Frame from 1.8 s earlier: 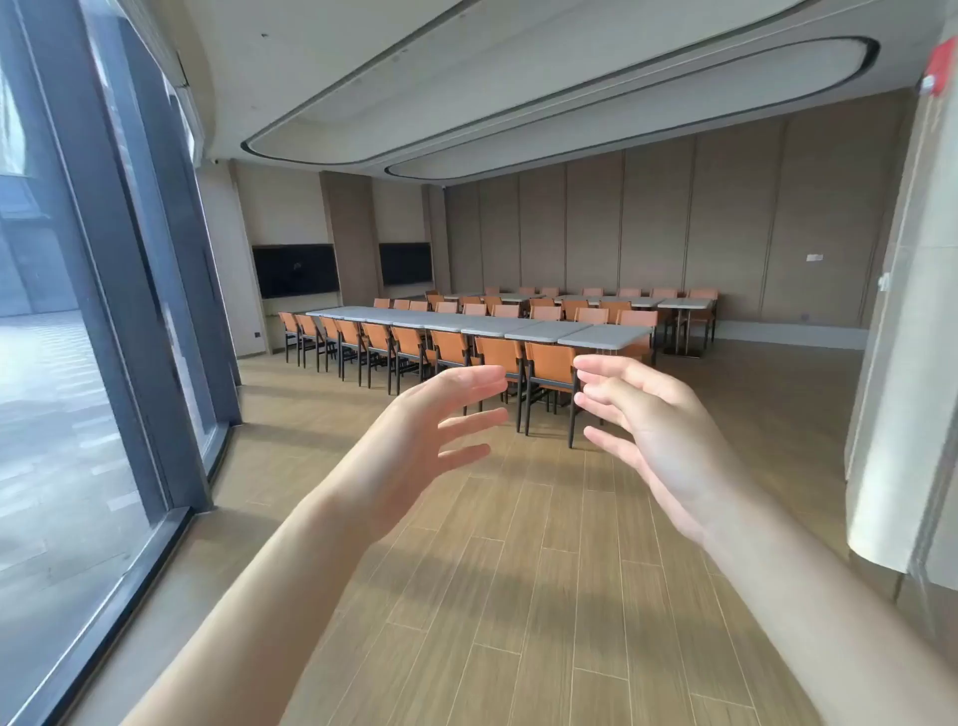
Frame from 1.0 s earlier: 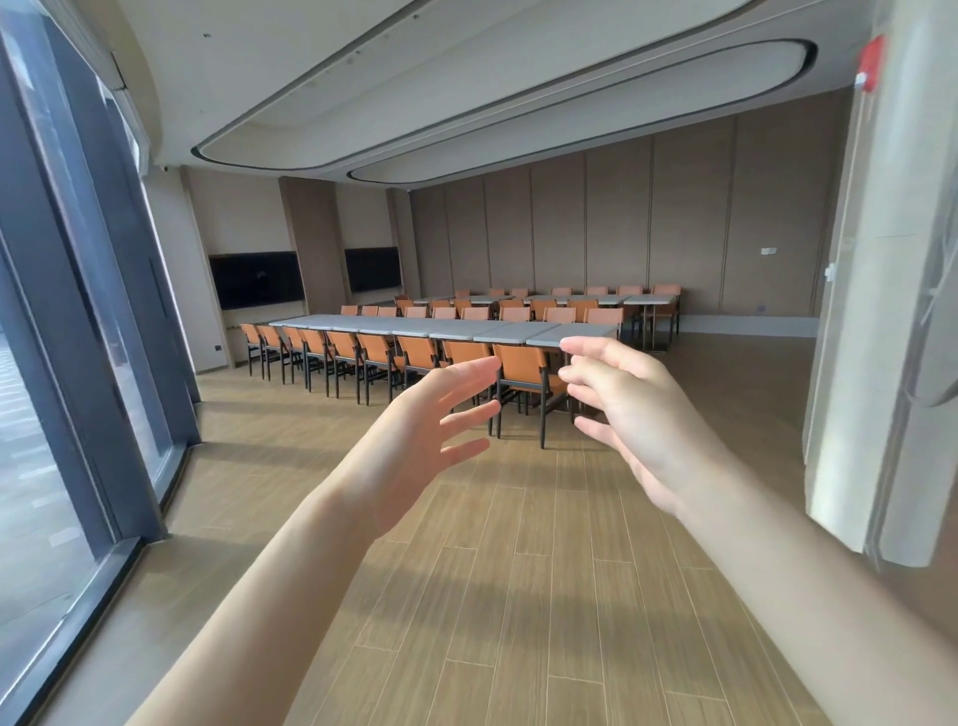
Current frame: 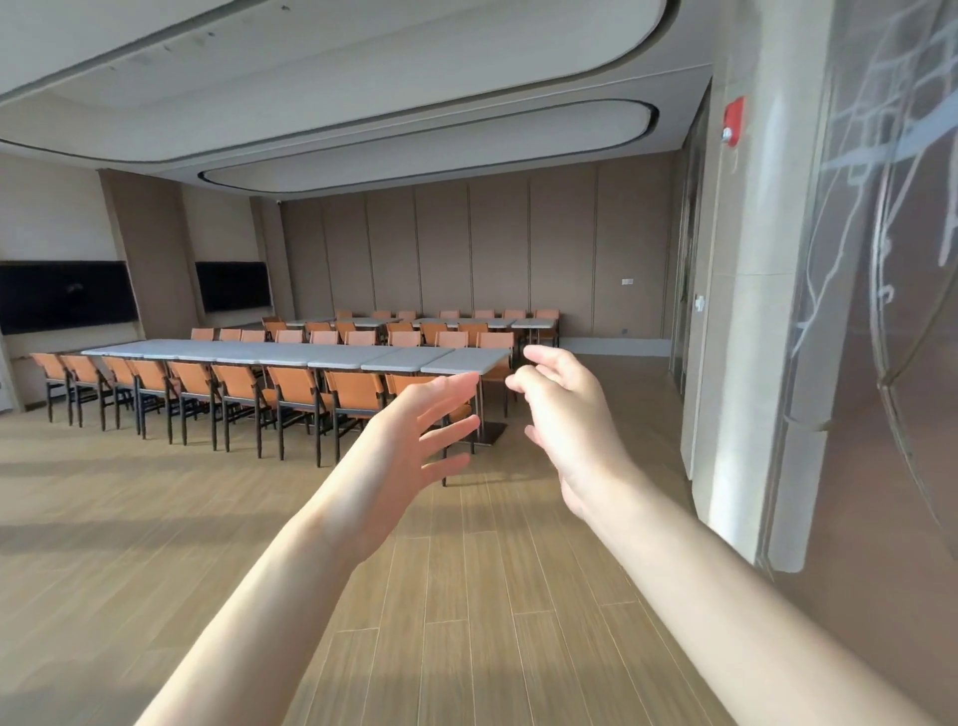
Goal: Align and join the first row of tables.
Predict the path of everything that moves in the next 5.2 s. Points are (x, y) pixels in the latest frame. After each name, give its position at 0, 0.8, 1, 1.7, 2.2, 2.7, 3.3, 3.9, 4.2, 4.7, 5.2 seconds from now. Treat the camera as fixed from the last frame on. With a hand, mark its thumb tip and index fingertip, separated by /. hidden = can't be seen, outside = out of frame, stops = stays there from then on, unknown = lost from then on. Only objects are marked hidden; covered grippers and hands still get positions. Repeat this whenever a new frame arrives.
left hand: (446, 387)/(477, 370) (399, 372)/(420, 365) (411, 348)/(429, 344) (425, 330)/(435, 328) (400, 315)/(408, 314) (408, 319)/(415, 318) (447, 299)/(453, 300) (444, 295)/(448, 297) (442, 291)/(446, 292) (461, 296)/(465, 297) (473, 299)/(476, 299)
right hand: (512, 375)/(519, 340) (461, 382)/(458, 365) (462, 361)/(458, 347) (454, 342)/(451, 334) (429, 327)/(426, 320) (432, 326)/(430, 320) (464, 308)/(461, 302) (456, 304)/(455, 299) (456, 299)/(455, 295) (475, 303)/(474, 299) (490, 300)/(488, 298)

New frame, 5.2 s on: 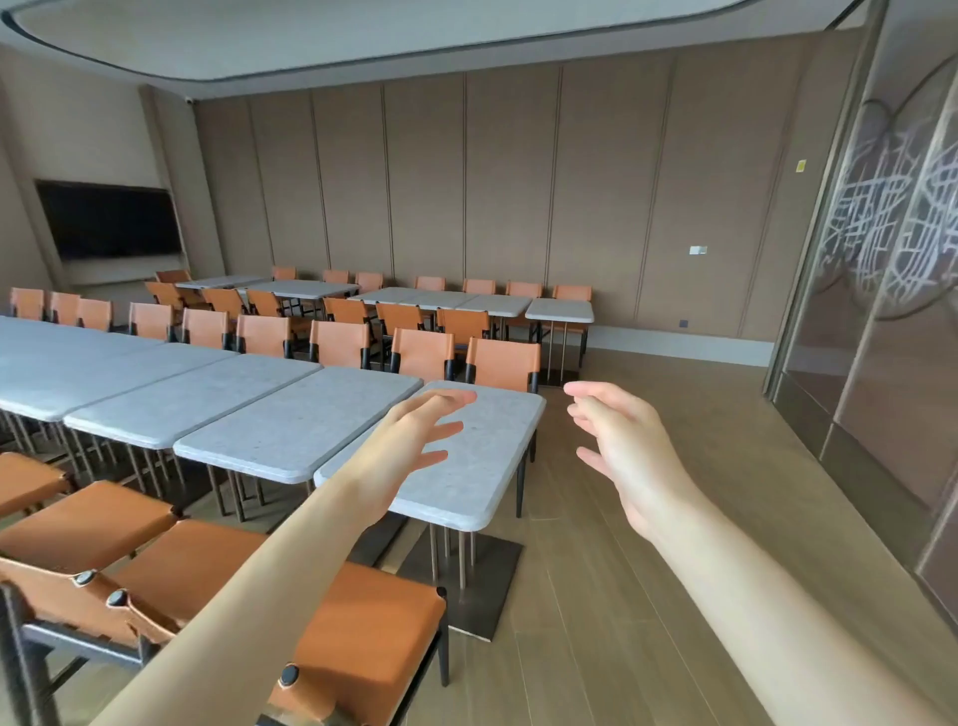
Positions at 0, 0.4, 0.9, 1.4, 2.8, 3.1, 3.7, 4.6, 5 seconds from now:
left hand: (463, 391)/(481, 388) (405, 424)/(422, 427) (393, 380)/(406, 380) (465, 361)/(475, 362) (485, 327)/(485, 322) (483, 332)/(478, 326) (514, 374)/(492, 359) (536, 422)/(511, 417) (539, 432)/(513, 412)
right hand: (579, 406)/(561, 385) (485, 428)/(472, 413) (444, 378)/(436, 372) (502, 356)/(494, 350) (504, 319)/(497, 314) (495, 323)/(488, 318) (512, 374)/(501, 368) (526, 408)/(515, 410) (535, 408)/(514, 405)

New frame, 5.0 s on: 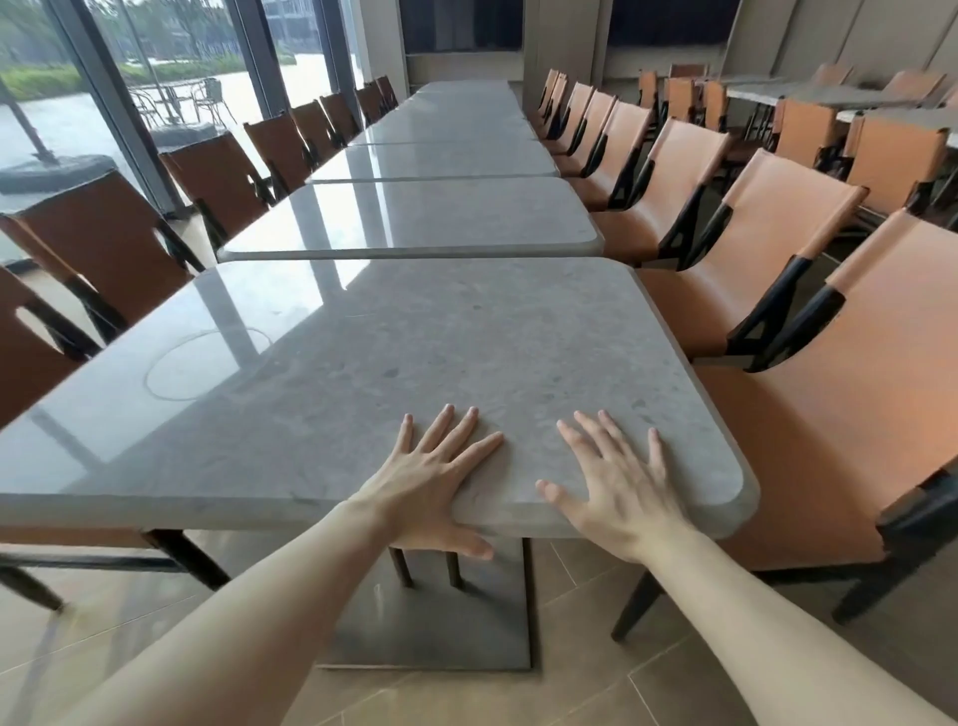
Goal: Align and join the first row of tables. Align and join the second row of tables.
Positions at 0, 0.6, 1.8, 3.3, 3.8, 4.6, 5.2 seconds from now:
gray marble-top table: (397, 367) (397, 363) (402, 354) (417, 351) (423, 351) (398, 370) (398, 370)
left hand: (489, 553)/(498, 425) (492, 528)/(501, 419) (497, 477)/(500, 409) (492, 456)/(478, 396) (491, 457)/(480, 398) (481, 451)/(483, 408) (140, 93)/(161, 90)
right hand: (545, 478)/(559, 414) (538, 466)/(558, 407) (541, 453)/(553, 394) (537, 442)/(560, 385) (535, 437)/(561, 389) (547, 438)/(559, 391) (326, 17)/(343, 24)

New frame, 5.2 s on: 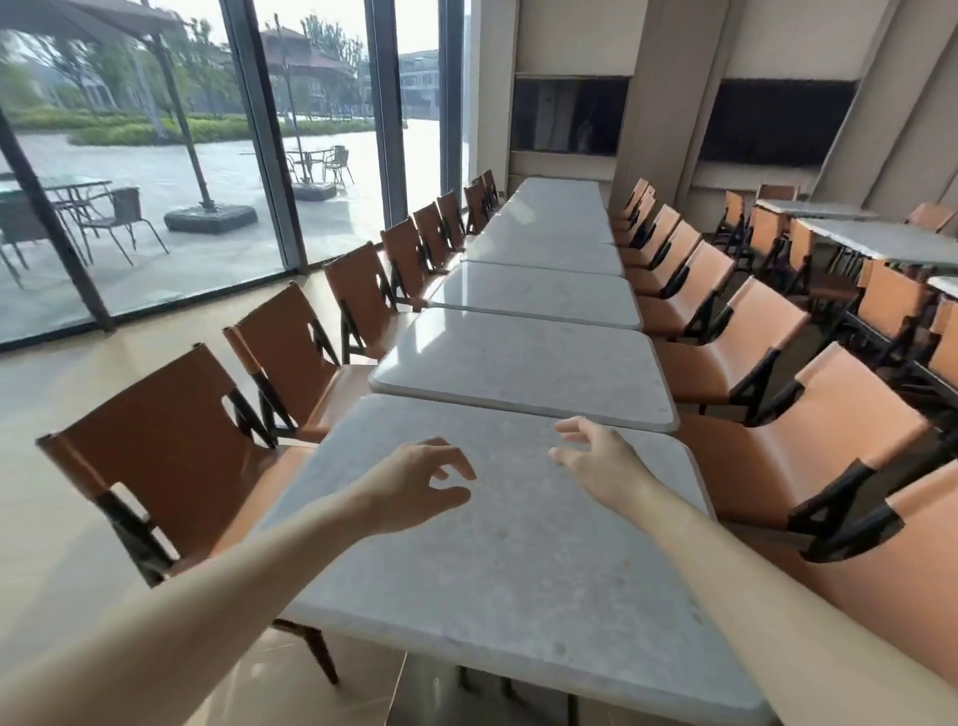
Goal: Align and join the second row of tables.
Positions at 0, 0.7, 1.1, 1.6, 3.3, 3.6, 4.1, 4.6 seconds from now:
left hand: (466, 495)/(471, 484) (107, 324)/(129, 329) (116, 280)/(135, 286) (159, 226)/(172, 233) (321, 347)/(329, 352) (334, 359)/(339, 362) (443, 368)/(448, 381) (609, 371)/(635, 382)
right hand: (553, 451)/(553, 430) (229, 318)/(225, 304) (196, 250)/(189, 234) (212, 203)/(203, 193) (350, 343)/(345, 337) (364, 349)/(363, 345) (470, 403)/(465, 396) (719, 511)/(744, 456)

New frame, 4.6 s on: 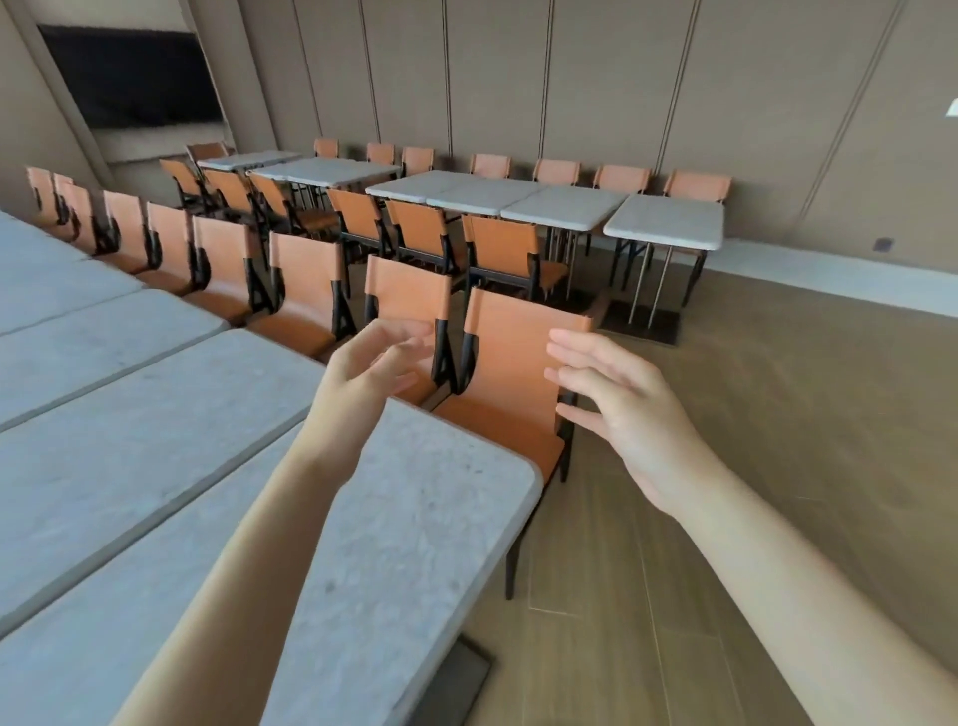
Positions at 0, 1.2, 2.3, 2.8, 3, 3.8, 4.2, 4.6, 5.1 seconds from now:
left hand: (421, 339)/(436, 335) (605, 177)/(611, 176) (528, 176)/(521, 174) (509, 185)/(510, 183) (509, 187)/(510, 184) (465, 182)/(464, 178) (413, 195)/(412, 192) (340, 245)/(338, 243) (305, 336)/(283, 346)
right hand: (564, 362)/(549, 324) (663, 174)/(651, 164) (558, 151)/(550, 146) (521, 168)/(519, 165) (519, 168)/(519, 165) (465, 163)/(467, 161) (407, 180)/(410, 177) (337, 225)/(337, 225) (278, 318)/(257, 324)

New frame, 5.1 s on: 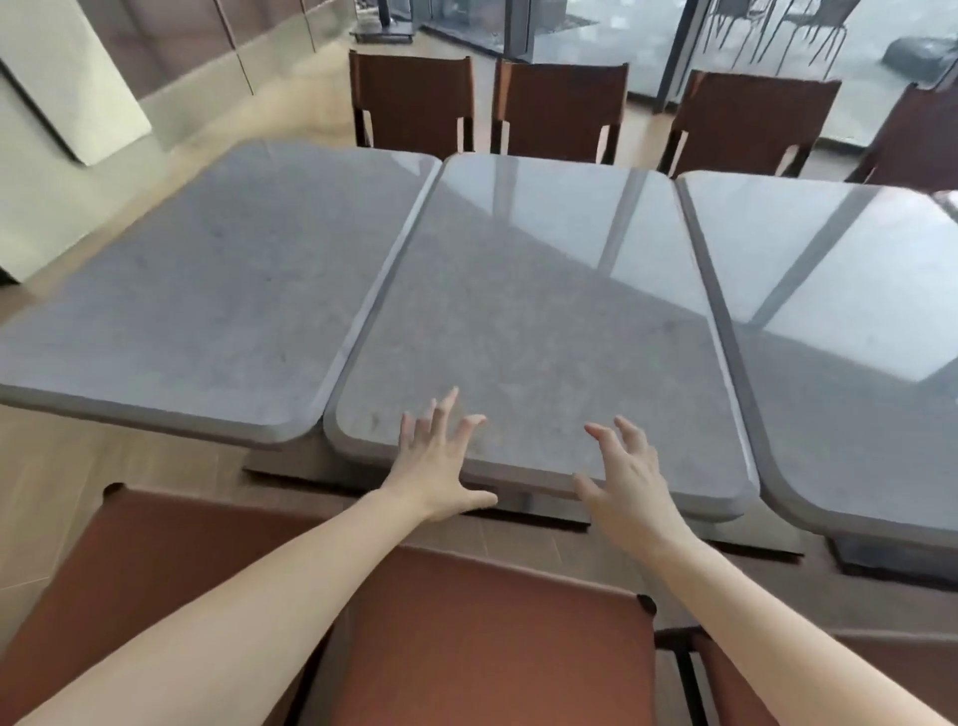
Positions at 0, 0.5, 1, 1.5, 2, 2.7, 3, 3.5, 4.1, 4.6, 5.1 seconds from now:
gray marble-top table: (546, 307) (558, 319) (551, 343) (548, 349) (544, 337) (543, 315) (551, 314) (568, 306) (546, 297) stops
left hand: (497, 498)/(484, 415) (482, 490)/(499, 401) (485, 484)/(491, 396) (484, 486)/(493, 394) (486, 485)/(496, 391) (490, 457)/(499, 369) (491, 456)/(496, 369) (468, 466)/(470, 401) (238, 455)/(248, 394) (173, 437)/(190, 373) (175, 438)/(195, 354)
right hand: (576, 474)/(589, 424) (565, 444)/(586, 405) (572, 442)/(585, 403) (565, 438)/(584, 401) (568, 435)/(585, 397) (569, 409)/(585, 377) (568, 410)/(583, 380) (570, 414)/(589, 380) (537, 437)/(569, 435) (234, 391)/(275, 374) (223, 393)/(264, 361)

